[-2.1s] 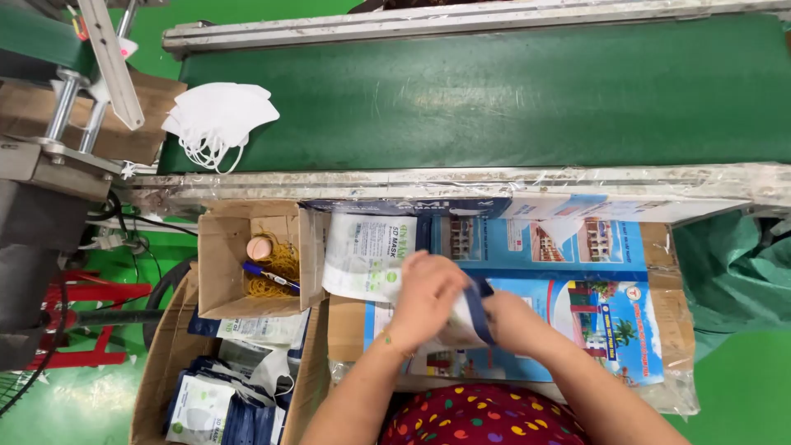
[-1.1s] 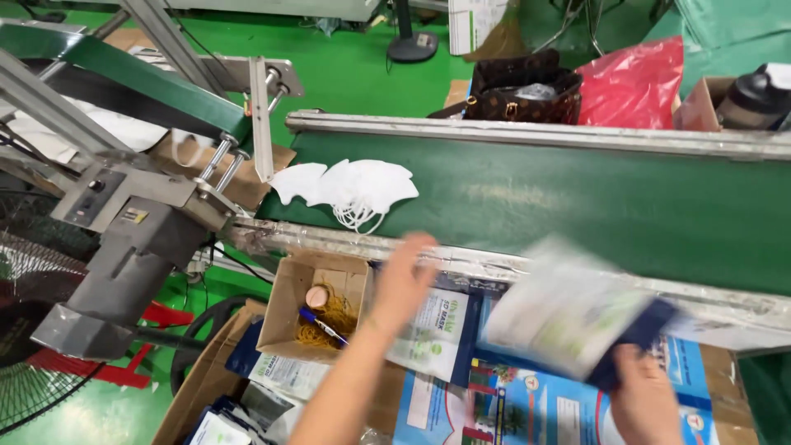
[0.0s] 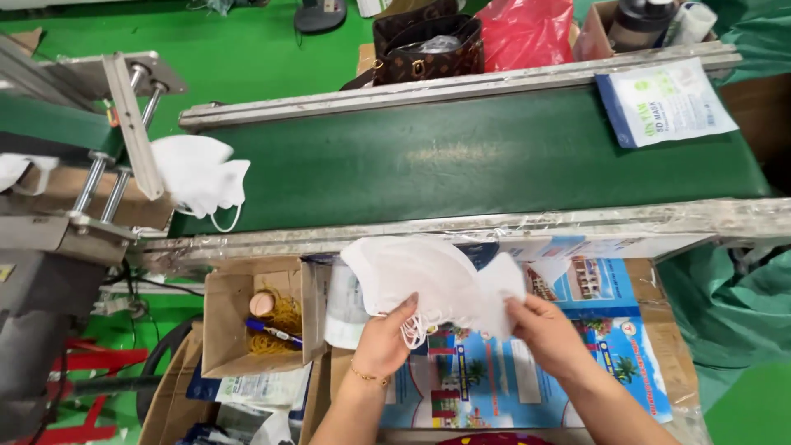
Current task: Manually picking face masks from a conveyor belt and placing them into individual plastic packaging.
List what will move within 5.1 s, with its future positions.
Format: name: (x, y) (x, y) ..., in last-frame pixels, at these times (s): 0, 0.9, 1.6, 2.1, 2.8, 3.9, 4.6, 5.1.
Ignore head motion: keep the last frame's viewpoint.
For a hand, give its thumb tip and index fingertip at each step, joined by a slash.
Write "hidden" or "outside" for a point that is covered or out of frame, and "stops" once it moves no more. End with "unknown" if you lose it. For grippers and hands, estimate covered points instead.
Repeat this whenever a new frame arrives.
white and navy mask pouch: (347, 309) (347, 309) (347, 309) (361, 305) (415, 317) (456, 379) (636, 156) (636, 156)
stack of white face masks: (426, 282) (465, 324) (643, 360) (519, 292) (480, 313) hidden hidden hidden
left hand: (411, 300)/(425, 292) (461, 361)/(451, 289) (419, 316)/(408, 293) (408, 298)/(397, 292) (460, 336)/(452, 335) (454, 343)/(449, 343) (456, 386)/(442, 353) (468, 383)/(456, 357)
right hand: (505, 305)/(493, 306) (475, 339)/(474, 313) (550, 327)/(538, 323) (517, 312)/(519, 291) (472, 330)/(474, 312) (485, 350)/(491, 349) (519, 312)/(517, 293) (510, 330)/(509, 311)

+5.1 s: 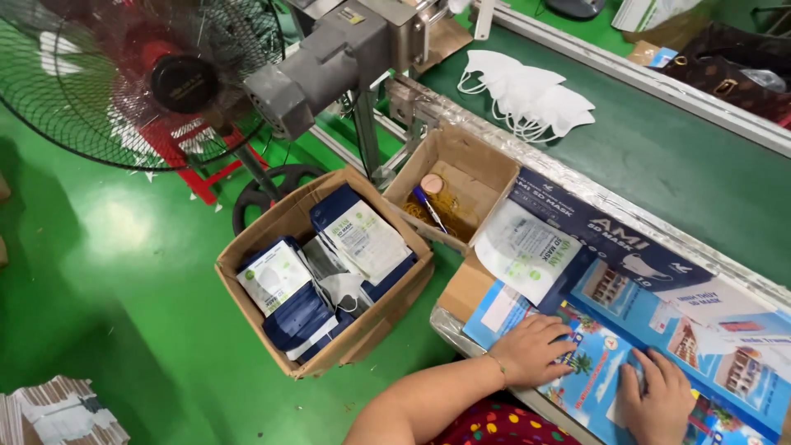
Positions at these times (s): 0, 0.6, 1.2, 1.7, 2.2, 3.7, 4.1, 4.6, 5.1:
stack of white face masks: (544, 104) (544, 104) (544, 104) (544, 104) (544, 104) (544, 104) (544, 104) (576, 92) (630, 60)
left hand: (568, 370)/(573, 345) (559, 373)/(566, 347) (553, 368)/(560, 343) (571, 374)/(574, 350) (589, 378)/(592, 354) (574, 142)/(554, 96) (555, 133)/(546, 90) (533, 130)/(536, 100) (566, 96)/(560, 79)
right hand: (625, 366)/(637, 352) (614, 363)/(626, 351) (599, 363)/(611, 352) (631, 378)/(640, 367) (667, 388)/(676, 385) (595, 370)/(608, 363) (598, 373)/(614, 365) (605, 373)/(619, 359) (603, 369)/(617, 356)

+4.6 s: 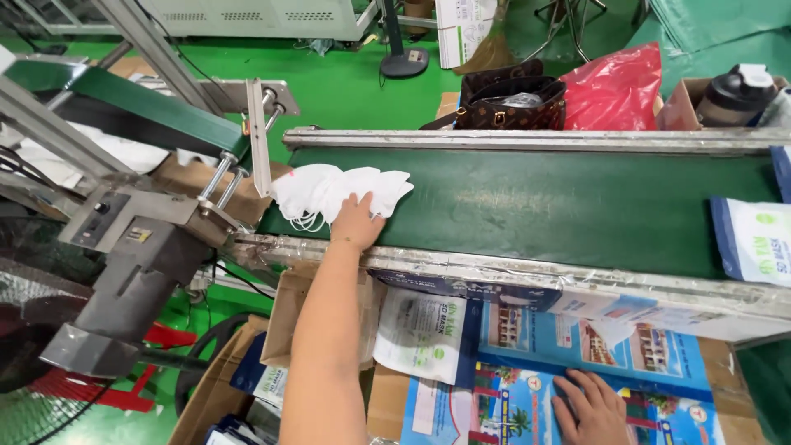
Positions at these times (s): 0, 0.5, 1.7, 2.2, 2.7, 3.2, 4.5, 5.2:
white and navy mask pouch: (425, 336) (425, 336) (425, 336) (425, 336) (425, 336) (425, 336) (472, 349) (493, 391)
stack of white face masks: (373, 192) (378, 166) (525, 378) (545, 392) (504, 392) (508, 384) (531, 370) hidden
single white face mask: hidden hidden (412, 207) (531, 330) hidden hidden hidden hidden
left hand: (379, 218)/(369, 192) (377, 190)/(368, 177) (445, 232)/(432, 205) (495, 334)/(494, 336) (491, 408)/(505, 343) (471, 369)/(491, 349) (502, 386)/(494, 386) (484, 356)/(480, 350)
right hand: (556, 402)/(560, 380) (552, 399)/(557, 378) (533, 384)/(532, 367) (557, 386)/(544, 356) (498, 412)/(501, 365) (523, 397)/(511, 372) (522, 370)/(529, 360) (515, 430)/(511, 385)

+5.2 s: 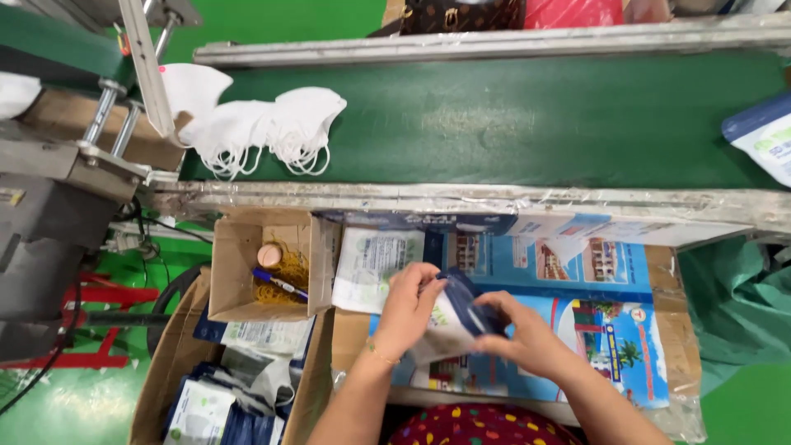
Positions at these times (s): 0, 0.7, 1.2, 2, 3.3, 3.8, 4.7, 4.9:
white and navy mask pouch: (452, 319) (450, 341) (451, 341) (723, 85) stops
white and navy mask pouch: (377, 268) (377, 268) (377, 268) (377, 268) (377, 268) (377, 270) (422, 292) (453, 321)
stack of white face masks: (304, 124) (304, 124) (304, 124) (410, 137) (487, 321) (606, 314) (481, 292) (478, 303)
left hand: (443, 284)/(439, 278) (458, 313)/(458, 308) (455, 312)/(447, 306) (395, 166)/(399, 165) (450, 315)/(465, 286) (427, 275)/(417, 264) (458, 298)/(456, 300) (450, 285)/(449, 281)
right hand: (479, 347)/(474, 305) (471, 327)/(466, 307) (477, 328)/(483, 326) (520, 292)/(512, 274) (492, 330)/(484, 313) (574, 283)/(546, 284) (474, 309)/(466, 304) (470, 327)/(462, 314)

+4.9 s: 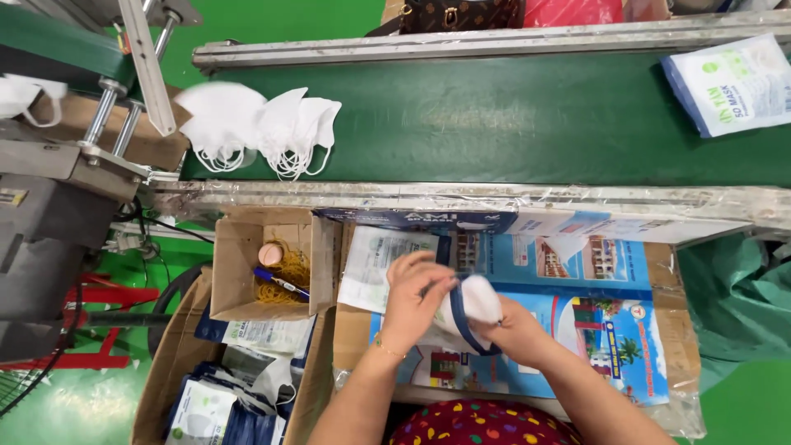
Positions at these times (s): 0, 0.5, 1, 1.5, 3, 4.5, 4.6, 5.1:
white and navy mask pouch: (455, 316) (453, 324) (451, 344) (722, 66) (722, 66) hidden hidden hidden
white and navy mask pouch: (386, 266) (386, 266) (386, 266) (386, 266) (386, 272) (458, 321) (460, 324) (450, 312)
stack of white face masks: (298, 129) (298, 129) (298, 129) (299, 116) (633, 324) (480, 339) (475, 330) hidden
left hand: (451, 282)/(450, 278) (448, 294)/(443, 284) (460, 317)/(457, 311) (331, 145)/(283, 103) (439, 294)/(432, 272) (472, 306)/(470, 302) (461, 299)/(459, 296) (439, 283)/(433, 277)
right hand: (471, 325)/(463, 312) (476, 331)/(474, 308) (476, 318)/(471, 311) (532, 284)/(522, 273) (569, 302)/(591, 307) (484, 343)/(481, 333) (475, 340)/(473, 326) (476, 325)/(477, 314)

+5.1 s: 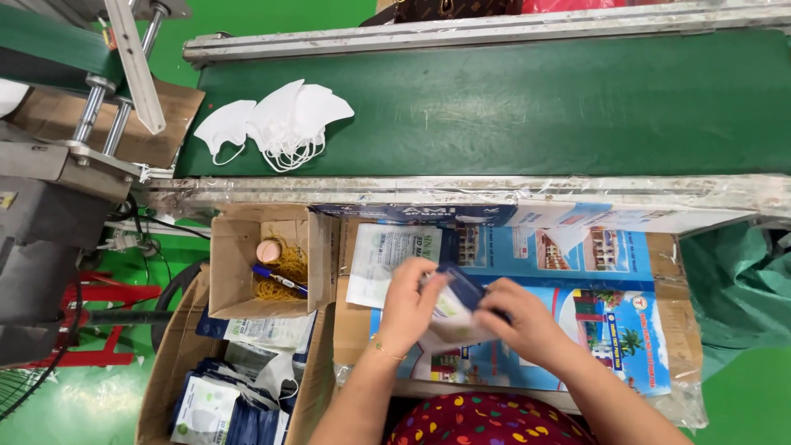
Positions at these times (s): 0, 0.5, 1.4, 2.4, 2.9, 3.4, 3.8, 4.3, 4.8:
white and navy mask pouch: (454, 309) (465, 296) (735, 67) stops
white and navy mask pouch: (392, 263) (392, 263) (392, 263) (392, 263) (396, 272) (431, 263) (440, 291) (458, 315) (459, 336)
stack of white face masks: (298, 120) (298, 120) (443, 224) (629, 351) (553, 270) (475, 304) (490, 280) hidden hidden
left hand: (442, 278)/(436, 272) (430, 266)/(426, 261) (425, 250)/(433, 222) (443, 280)/(443, 260) (440, 268)/(433, 271) (466, 297)/(451, 294) (473, 297)/(471, 298) (452, 280)/(449, 282) (461, 303)/(461, 299)
right hand: (481, 320)/(482, 309) (525, 289)/(518, 284) (524, 264)/(504, 238) (588, 317)/(571, 299) (580, 281)/(566, 273) (480, 293)/(487, 281) (483, 313)/(475, 298) (477, 335)/(474, 300) (488, 326)/(480, 304)

